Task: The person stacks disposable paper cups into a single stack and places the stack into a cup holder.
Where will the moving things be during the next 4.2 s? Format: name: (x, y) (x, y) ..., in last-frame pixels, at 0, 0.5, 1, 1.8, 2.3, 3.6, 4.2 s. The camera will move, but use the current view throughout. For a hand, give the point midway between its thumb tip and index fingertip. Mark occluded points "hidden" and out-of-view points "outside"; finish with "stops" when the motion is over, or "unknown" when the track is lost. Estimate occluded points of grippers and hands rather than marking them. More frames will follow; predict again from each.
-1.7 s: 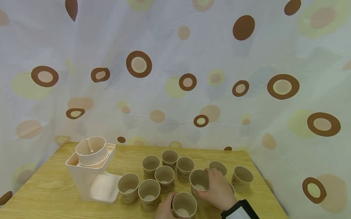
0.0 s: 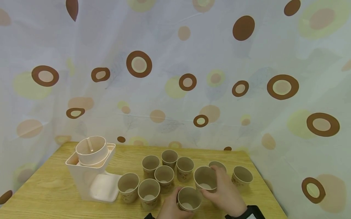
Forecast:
brown paper cup: (206, 180) (200, 183) (197, 184) (193, 188) (192, 191) (192, 195) (191, 196)
right hand: (208, 175) (203, 176) (201, 177) (196, 182) (195, 185) (194, 192) (208, 179)

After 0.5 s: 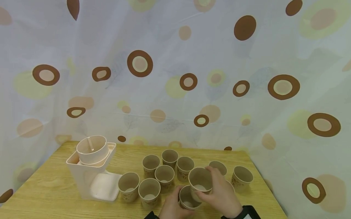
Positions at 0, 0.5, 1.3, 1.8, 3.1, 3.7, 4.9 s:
brown paper cup: (200, 182) (197, 184) (193, 188) (192, 191) stops
brown paper cup: (229, 190) (229, 190) (229, 190) (229, 190) (229, 190) (229, 190) (222, 188)
right hand: (204, 176) (201, 177) (197, 182) (195, 185) (194, 192) (208, 179) (224, 192)

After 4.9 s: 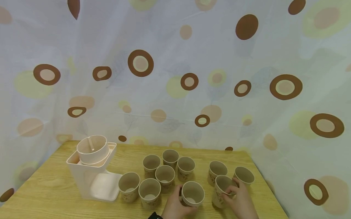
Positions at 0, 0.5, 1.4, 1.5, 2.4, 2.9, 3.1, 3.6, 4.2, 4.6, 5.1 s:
brown paper cup: (223, 190) (221, 181) (203, 180) (202, 180) (197, 185) (195, 187) stops
right hand: (225, 193) (224, 188) (208, 187) (206, 188) (198, 181) stops

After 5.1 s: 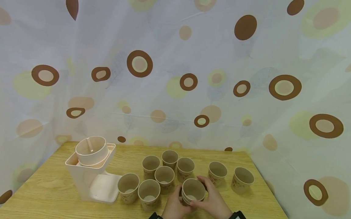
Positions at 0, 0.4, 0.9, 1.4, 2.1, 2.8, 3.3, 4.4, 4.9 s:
brown paper cup: (217, 173) (217, 173) (217, 173) (216, 171) (213, 176) (216, 177) (211, 173) (195, 180) (194, 182)
right hand: (196, 184) (196, 185) (210, 168) (217, 164) (217, 167) (219, 167) (213, 163) (197, 171) (196, 173)

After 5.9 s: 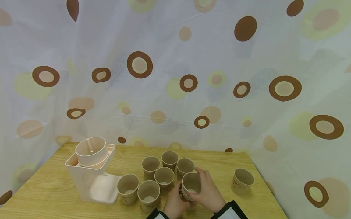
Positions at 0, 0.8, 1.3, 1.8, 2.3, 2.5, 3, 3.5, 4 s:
brown paper cup: (242, 181) (242, 181) (242, 181) (242, 181) (242, 181) (242, 181) (241, 180) (234, 173) (226, 170)
right hand: (194, 177) (195, 179) (195, 180) (195, 181) (232, 165) (244, 168) (245, 173) (238, 166) (229, 163)

